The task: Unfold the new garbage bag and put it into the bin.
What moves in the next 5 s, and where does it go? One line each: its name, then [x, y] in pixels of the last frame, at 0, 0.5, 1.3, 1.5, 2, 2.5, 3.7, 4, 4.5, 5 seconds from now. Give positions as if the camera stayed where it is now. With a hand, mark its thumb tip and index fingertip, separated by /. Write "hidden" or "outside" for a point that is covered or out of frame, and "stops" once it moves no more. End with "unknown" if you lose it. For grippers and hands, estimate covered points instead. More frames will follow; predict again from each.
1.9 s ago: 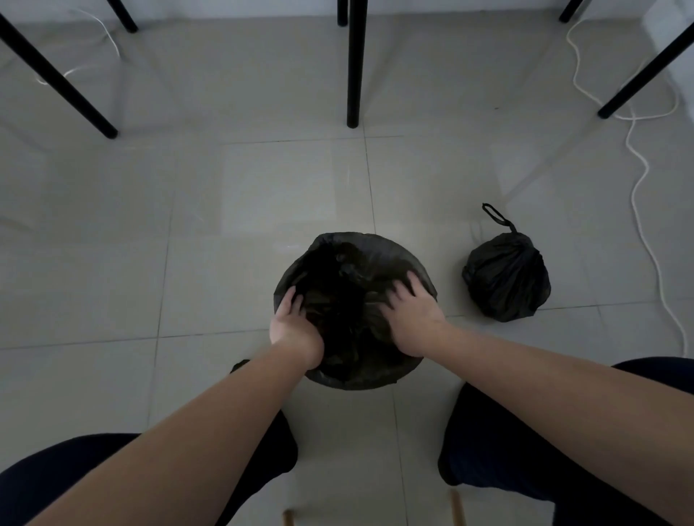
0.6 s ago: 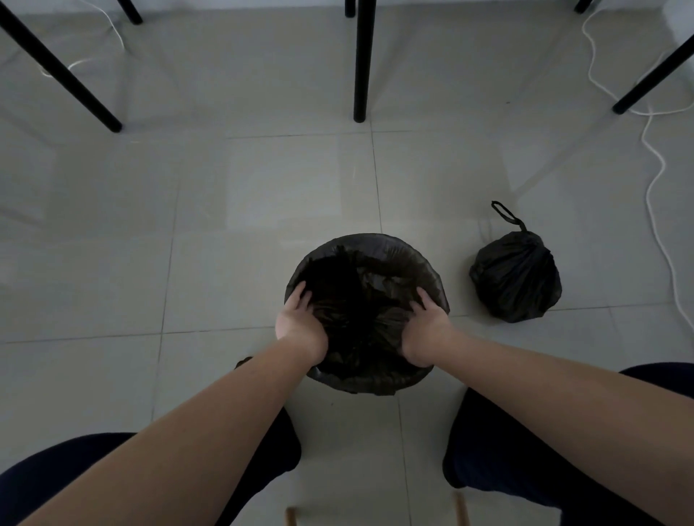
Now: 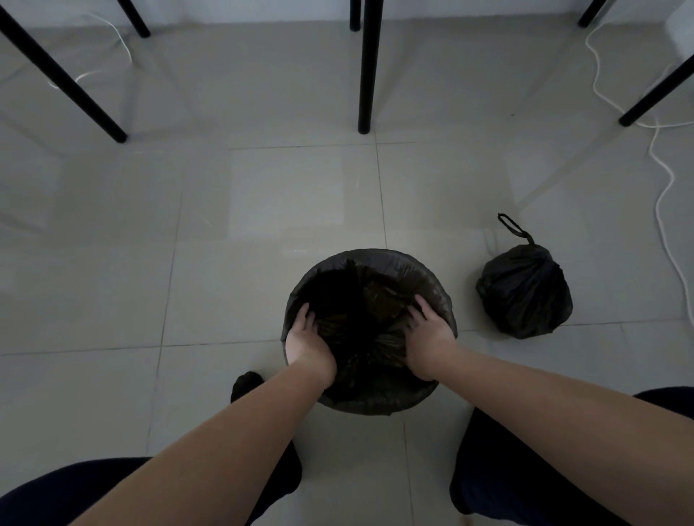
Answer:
round bin with black bag liner: [370, 331] [370, 330] [371, 332] [370, 339] [373, 349] [373, 347] [373, 350] stops
left hand: [333, 360]/[328, 327] [355, 349]/[357, 319] [357, 366]/[349, 337] [336, 367]/[334, 333] [329, 380]/[330, 342] [340, 377]/[335, 341] [365, 408]/[343, 373] [357, 375]/[350, 364] [335, 363]/[333, 334] [346, 392]/[342, 363]
right hand: [401, 351]/[396, 318] [381, 344]/[377, 318] [387, 355]/[383, 333] [390, 385]/[394, 356] [411, 372]/[403, 338] [404, 371]/[400, 341] [386, 407]/[396, 379] [377, 360]/[378, 345] [404, 361]/[396, 327] [404, 388]/[401, 358]

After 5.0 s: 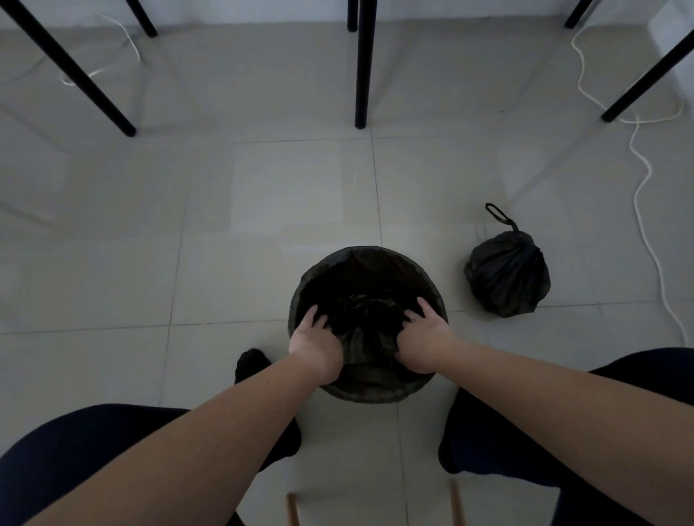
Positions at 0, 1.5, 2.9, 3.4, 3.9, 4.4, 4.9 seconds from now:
round bin with black bag liner: [368, 323] [369, 310] [364, 295] [368, 295] [365, 298] [365, 291] [363, 280]
left hand: [342, 357]/[339, 333] [301, 268]/[322, 283] [297, 275]/[315, 304] [298, 248]/[299, 273] [294, 253]/[309, 270] [300, 255]/[320, 270] [299, 262]/[315, 277]
right hand: [394, 353]/[392, 329] [415, 248]/[402, 268] [422, 235]/[405, 259] [443, 241]/[428, 259] [439, 250]/[419, 276] [433, 250]/[412, 273] [425, 253]/[416, 265]

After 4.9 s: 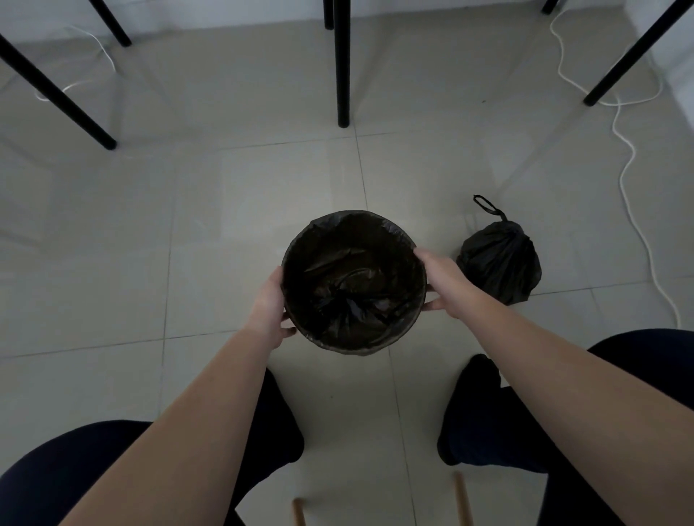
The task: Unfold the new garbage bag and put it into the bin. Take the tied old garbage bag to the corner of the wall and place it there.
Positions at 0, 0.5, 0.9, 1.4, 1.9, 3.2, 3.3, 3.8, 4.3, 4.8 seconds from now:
round bin with black bag liner: [354, 282] [357, 275] [362, 269] [359, 253] stops
tied black garbage bag: [501, 261] [501, 261] [501, 261] [501, 261] [501, 261] [510, 271] [517, 265] [566, 240] [643, 253] [504, 294]
left hand: [287, 269]/[304, 282] [286, 290]/[288, 275] [290, 281]/[292, 268] [399, 264]/[403, 243] [487, 238]/[493, 224] [505, 244]/[504, 242] [508, 242]/[508, 238] [555, 213]/[555, 207] [612, 187]/[621, 174] [451, 177]/[468, 161]
right hand: [413, 251]/[406, 263] [429, 259]/[420, 253] [431, 253]/[427, 246] [515, 271]/[521, 261] [547, 251]/[556, 243] [526, 249]/[525, 245] [532, 245]/[531, 241] [591, 218]/[587, 210] [682, 190]/[672, 171] [577, 167]/[555, 141]

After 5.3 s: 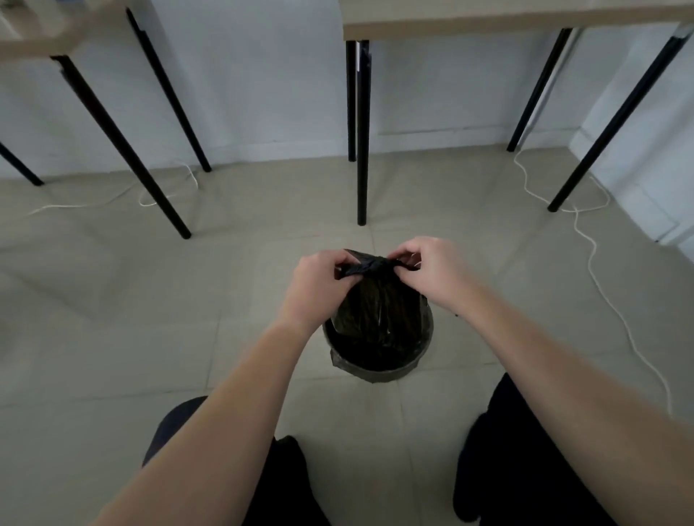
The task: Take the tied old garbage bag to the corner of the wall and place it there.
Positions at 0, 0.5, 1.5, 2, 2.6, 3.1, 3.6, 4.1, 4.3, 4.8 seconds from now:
tied black garbage bag: [376, 300] [372, 293] [388, 88] outside hidden hidden hidden hidden hidden hidden
left hand: [358, 278]/[362, 274] [358, 280]/[361, 275] [368, 62]/[373, 45] outside unknown
right hand: [399, 271]/[387, 261] [391, 279]/[382, 271] [422, 48]/[403, 40] outside unknown

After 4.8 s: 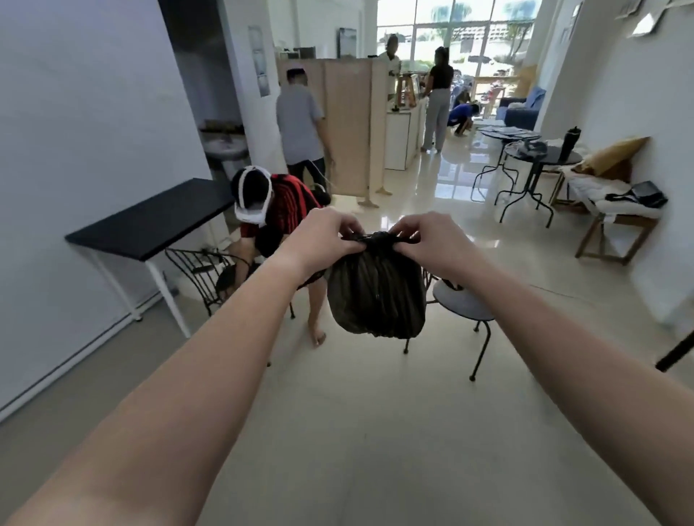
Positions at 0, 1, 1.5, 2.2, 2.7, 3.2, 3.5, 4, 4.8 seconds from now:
tied black garbage bag: [376, 287] [154, 259] [35, 263] outside outside outside outside outside outside
left hand: [363, 247]/[364, 241] [120, 234]/[117, 231] outside outside outside outside outside outside outside
right hand: [397, 248]/[388, 240] [151, 219]/[140, 216] [30, 228]/[19, 226] outside outside outside outside outside outside

